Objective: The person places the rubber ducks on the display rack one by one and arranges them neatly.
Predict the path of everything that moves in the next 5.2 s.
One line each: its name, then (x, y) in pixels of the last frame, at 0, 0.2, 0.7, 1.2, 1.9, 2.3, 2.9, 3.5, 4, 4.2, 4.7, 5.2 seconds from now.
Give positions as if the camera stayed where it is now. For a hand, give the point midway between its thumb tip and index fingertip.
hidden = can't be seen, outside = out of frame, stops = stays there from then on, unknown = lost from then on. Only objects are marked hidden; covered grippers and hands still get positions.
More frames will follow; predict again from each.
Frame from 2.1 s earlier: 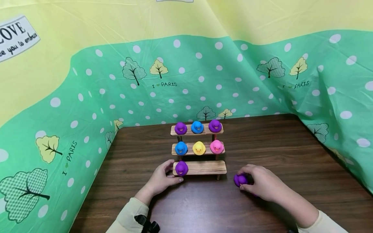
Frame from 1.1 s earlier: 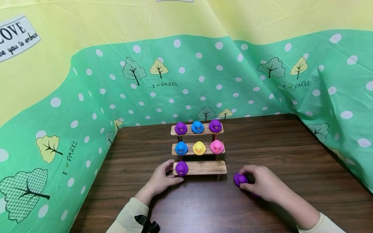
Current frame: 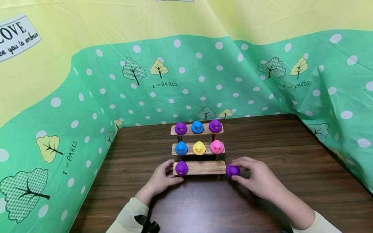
dark purple rubber duck: (233, 171) (228, 170) (217, 171) (208, 169) (201, 168) stops
right hand: (236, 173) (232, 172) (222, 173) (212, 171) (204, 171) (203, 171) (203, 172) (203, 171) (206, 171) (210, 171) (229, 173) (250, 176)

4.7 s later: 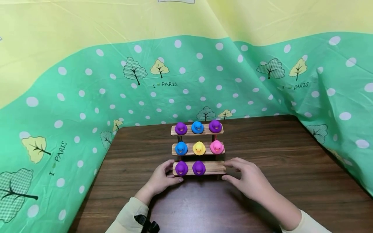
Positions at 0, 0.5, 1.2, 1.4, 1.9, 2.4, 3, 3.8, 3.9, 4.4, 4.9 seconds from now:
magenta rubber duck: (257, 189) (257, 189) (257, 190) (258, 189) (259, 190) (259, 190) (260, 190) (260, 190) (260, 189) (257, 186) (253, 180)
right hand: (229, 172) (249, 176) (259, 192) (260, 192) (261, 191) (264, 193) (265, 192) (265, 193) (264, 192) (262, 187) (258, 181)

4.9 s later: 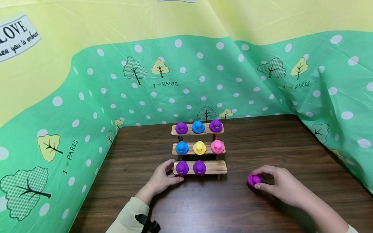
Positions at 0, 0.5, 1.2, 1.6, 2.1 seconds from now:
magenta rubber duck: (254, 180) (245, 171) (226, 165) (221, 166) (219, 167)
right hand: (259, 181) (250, 173) (231, 167) (226, 167) (224, 168)

